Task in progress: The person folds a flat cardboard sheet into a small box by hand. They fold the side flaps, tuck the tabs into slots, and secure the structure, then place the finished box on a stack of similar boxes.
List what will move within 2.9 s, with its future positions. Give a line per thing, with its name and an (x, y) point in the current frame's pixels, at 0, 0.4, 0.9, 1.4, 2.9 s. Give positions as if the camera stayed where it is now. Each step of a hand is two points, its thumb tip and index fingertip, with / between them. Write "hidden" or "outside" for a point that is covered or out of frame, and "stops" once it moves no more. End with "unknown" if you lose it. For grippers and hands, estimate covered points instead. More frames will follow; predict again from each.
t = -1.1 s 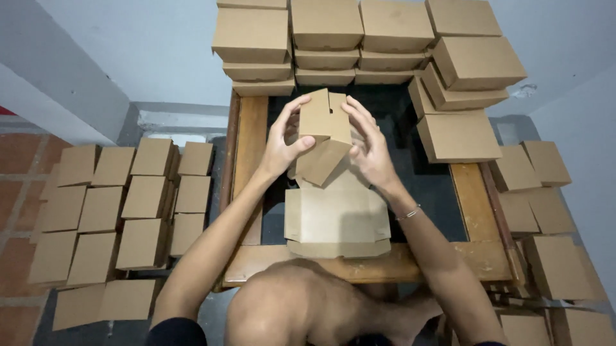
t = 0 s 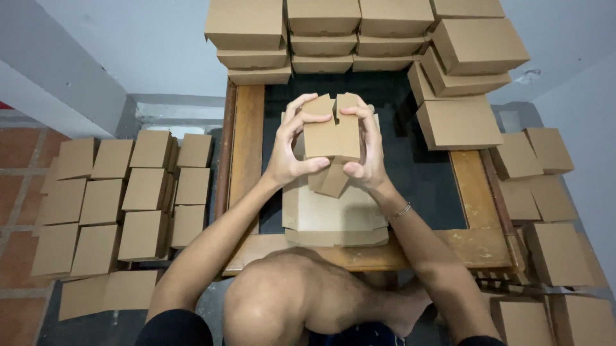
small brown cardboard box: (332, 140) (333, 138) (334, 138) (322, 147) (322, 124)
left hand: (333, 168)/(332, 116) (336, 165)/(336, 121) (334, 164)/(333, 116) (305, 118)/(305, 110) (317, 161)/(302, 95)
right hand: (340, 174)/(341, 110) (350, 175)/(345, 110) (348, 171)/(343, 107) (331, 181)/(323, 117) (328, 152)/(326, 123)

